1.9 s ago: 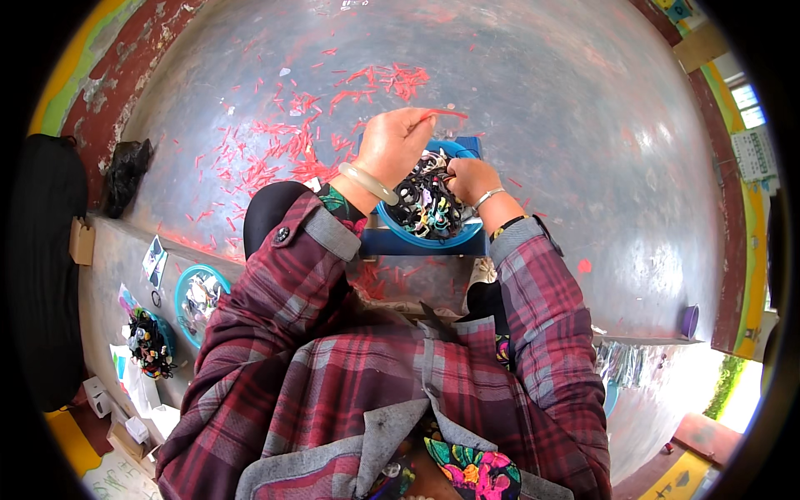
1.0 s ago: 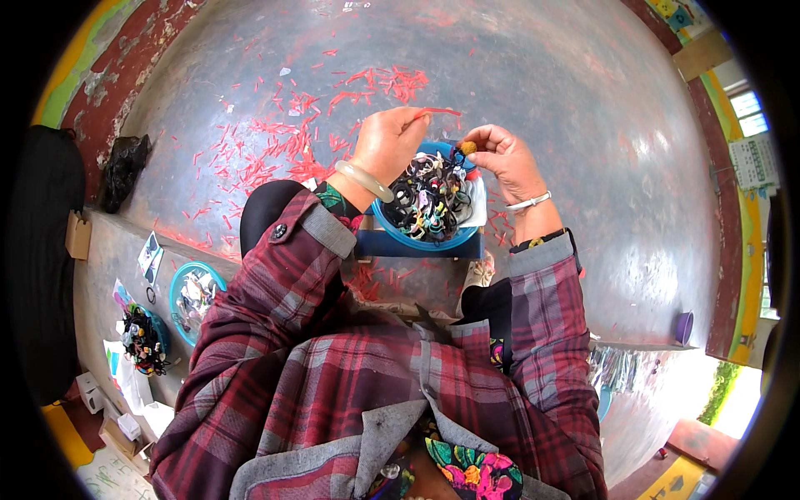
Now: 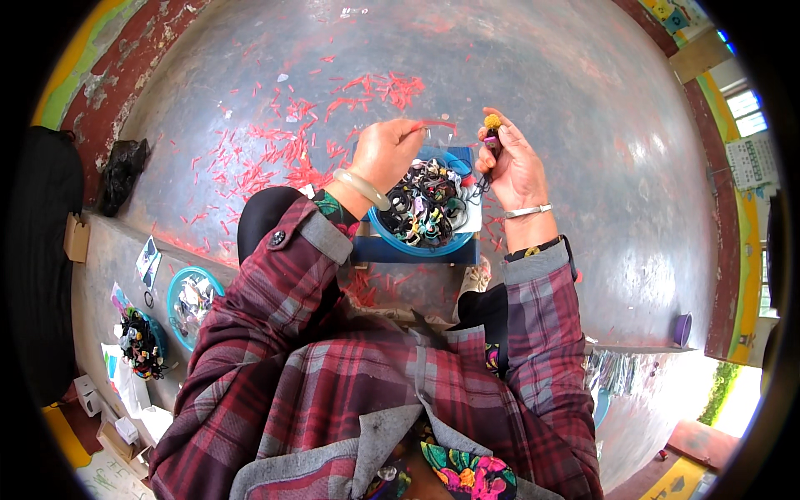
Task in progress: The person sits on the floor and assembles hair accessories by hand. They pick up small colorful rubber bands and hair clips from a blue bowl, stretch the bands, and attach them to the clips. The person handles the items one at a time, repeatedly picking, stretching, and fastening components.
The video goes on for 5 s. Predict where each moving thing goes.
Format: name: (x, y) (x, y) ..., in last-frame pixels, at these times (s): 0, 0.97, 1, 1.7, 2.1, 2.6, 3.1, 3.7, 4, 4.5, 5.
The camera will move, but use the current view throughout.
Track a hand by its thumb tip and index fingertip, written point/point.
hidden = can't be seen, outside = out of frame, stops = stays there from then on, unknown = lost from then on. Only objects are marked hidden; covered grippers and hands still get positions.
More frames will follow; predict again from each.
small clear plastic bag: (434, 135) (443, 172) (443, 172) (446, 179) (447, 181) (444, 181) (446, 182) (451, 172) stops
bunch of dark hair ties with colorful ornaments: (491, 140) (455, 168) (457, 167) (456, 169) (454, 178) (447, 183) (449, 186) (459, 167) (454, 162) (452, 173) (447, 173)
left hand: (421, 133)/(419, 130) (439, 168)/(445, 161) (439, 168)/(445, 162) (445, 170)/(446, 171) (443, 174)/(444, 174) (443, 166)/(447, 169) (446, 173)/(450, 176) (439, 155)/(451, 159) (431, 148)/(445, 152) (438, 160)/(445, 163) (437, 155)/(448, 156)
right hand: (501, 130)/(489, 112) (461, 172)/(454, 163) (462, 172)/(454, 162) (463, 167)/(457, 155) (462, 165)/(458, 158) (457, 175)/(453, 164) (460, 176)/(454, 165) (479, 147)/(481, 129) (464, 173)/(463, 159) (466, 171)/(456, 156) (472, 173)/(455, 160)

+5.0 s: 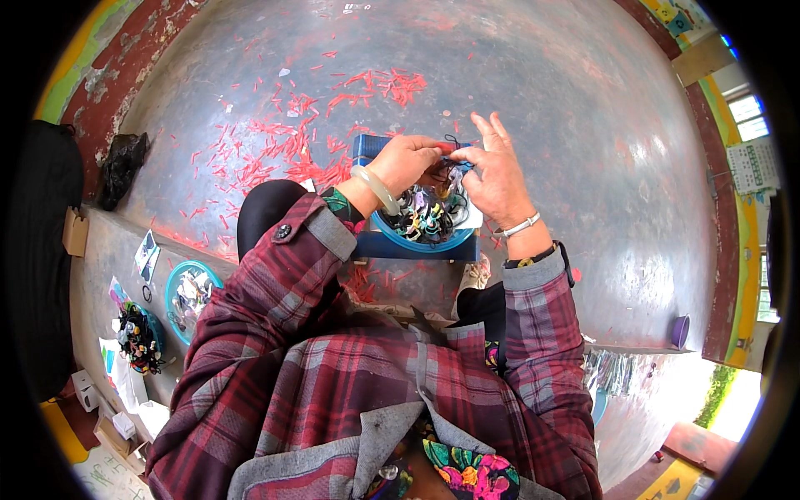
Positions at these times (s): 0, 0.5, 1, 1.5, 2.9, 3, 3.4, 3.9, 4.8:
right hand: (474, 170)/(457, 156) (489, 162)/(471, 148) (455, 176)/(448, 175) (454, 181)/(449, 180) (469, 165)/(475, 162) (468, 165)/(474, 161) (458, 168)/(458, 167) (473, 167)/(457, 157) (480, 159)/(473, 135)

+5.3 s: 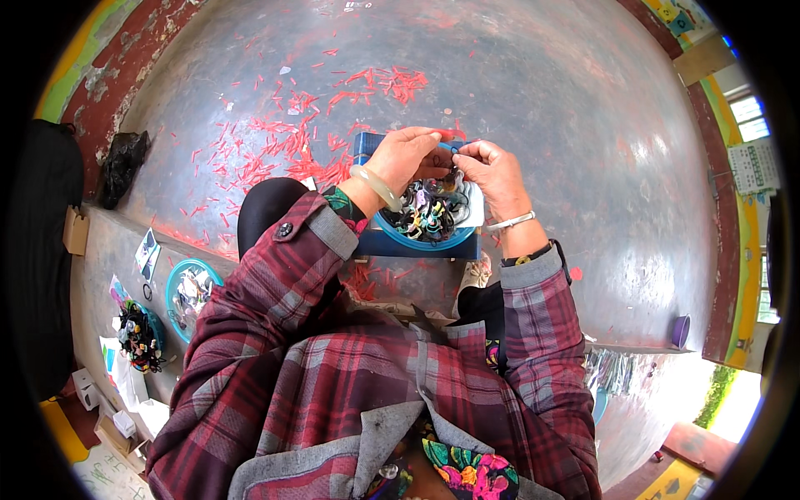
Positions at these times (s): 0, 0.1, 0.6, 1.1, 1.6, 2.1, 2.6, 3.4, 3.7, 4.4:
right hand: (456, 158)/(457, 155) (457, 157)/(458, 155) (470, 142)/(468, 151) (464, 146)/(462, 148) (471, 148)/(467, 152) (466, 147)/(461, 149) (465, 146)/(457, 149) (472, 140)/(466, 148) (475, 138)/(470, 147) (468, 147)/(470, 142)

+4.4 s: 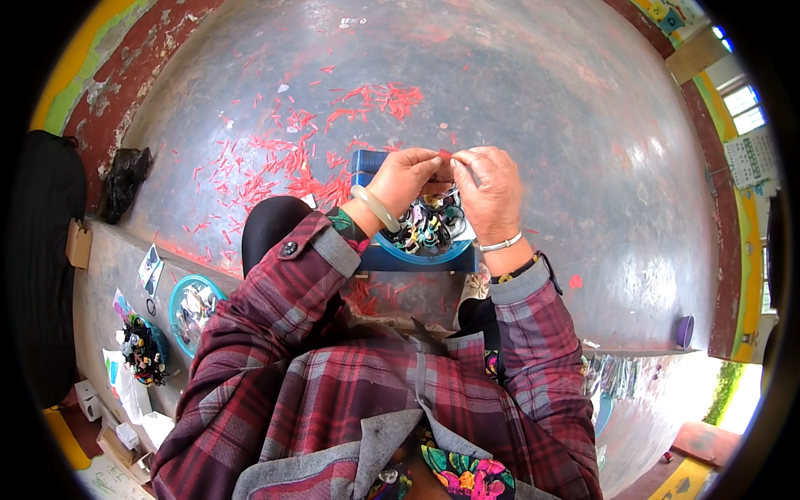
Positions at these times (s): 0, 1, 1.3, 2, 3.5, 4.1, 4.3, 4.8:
small clear plastic bag: (446, 170) (443, 189) (443, 186) (443, 189) (447, 182) (438, 171) stops
thin red adhesive backing strip: hidden hidden hidden hidden (452, 168) (516, 151) (529, 164) hidden
left hand: (436, 159)/(449, 162) (440, 184)/(446, 175) (440, 182)/(447, 174) (440, 186)/(446, 177) (446, 177)/(450, 172) (418, 146)/(434, 147) stops
right hand: (460, 162)/(461, 157) (452, 174)/(455, 175) (453, 175)/(456, 173) (454, 174)/(458, 175) (461, 169)/(465, 168) (532, 147)/(531, 143) (539, 158)/(537, 157) (541, 184)/(537, 183)

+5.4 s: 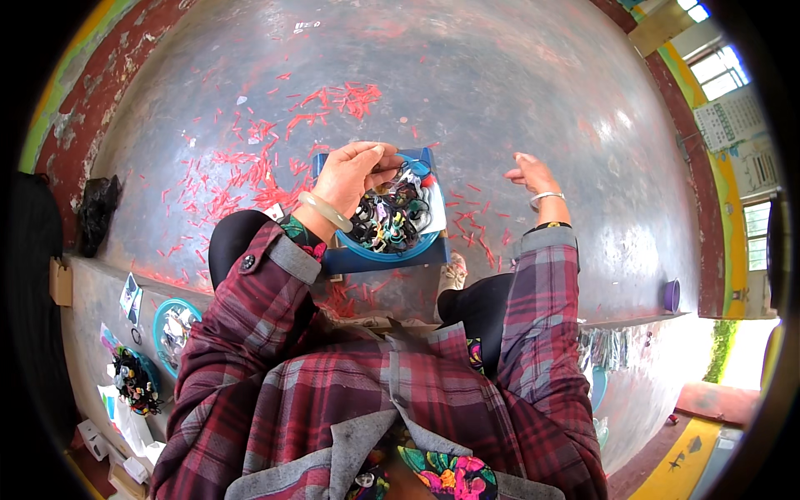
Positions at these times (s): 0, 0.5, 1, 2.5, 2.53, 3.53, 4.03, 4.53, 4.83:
small clear plastic bag: (396, 172) (399, 173) (401, 172) (412, 169) stops
bunch of dark hair ties with colorful ornaments: (398, 176) (400, 176) (402, 176) (414, 173) (413, 173) (411, 166) stops
left hand: (377, 148)/(392, 149) (379, 150)/(393, 151) (382, 150)/(396, 152) (391, 152)/(404, 152) (390, 152)/(404, 152) (388, 148)/(398, 150) (395, 149)/(406, 151) (392, 145)/(407, 152) (390, 144)/(405, 148)
right hand: (518, 153)/(514, 155) (538, 157)/(529, 163) (555, 136)/(536, 138) (421, 158)/(414, 148) (422, 158)/(415, 149) (431, 152)/(425, 129) (418, 153)/(415, 150) (426, 147)/(424, 147) (429, 143)/(422, 147)

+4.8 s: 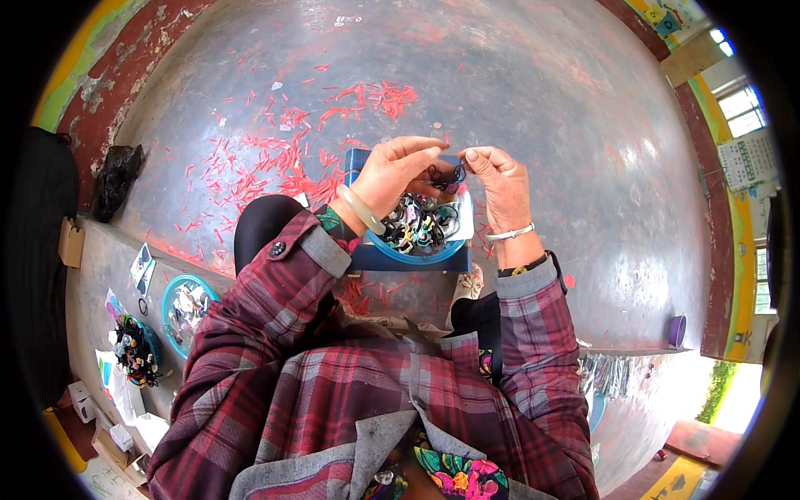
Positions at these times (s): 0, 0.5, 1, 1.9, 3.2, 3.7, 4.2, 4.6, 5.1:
small clear plastic bag: (448, 172) (444, 179) (449, 173) (444, 182) (453, 157) (454, 166) stops
bunch of dark hair ties with colorful ornaments: (446, 176) (442, 183) (449, 175) (443, 186) (451, 158) (453, 163) (452, 171) stops
left hand: (433, 149)/(445, 154) (443, 166)/(442, 170) (433, 154)/(438, 162) (436, 158)/(443, 166) (441, 169)/(441, 166) (442, 172)/(441, 168) (439, 170)/(437, 165) stops
right hand: (470, 152)/(463, 155) (455, 163)/(454, 163) (472, 152)/(464, 155) (453, 165)/(452, 166) (471, 156)/(468, 152) (457, 170)/(458, 160) (463, 160)/(456, 159) (473, 152)/(463, 158) (472, 153)/(461, 159)

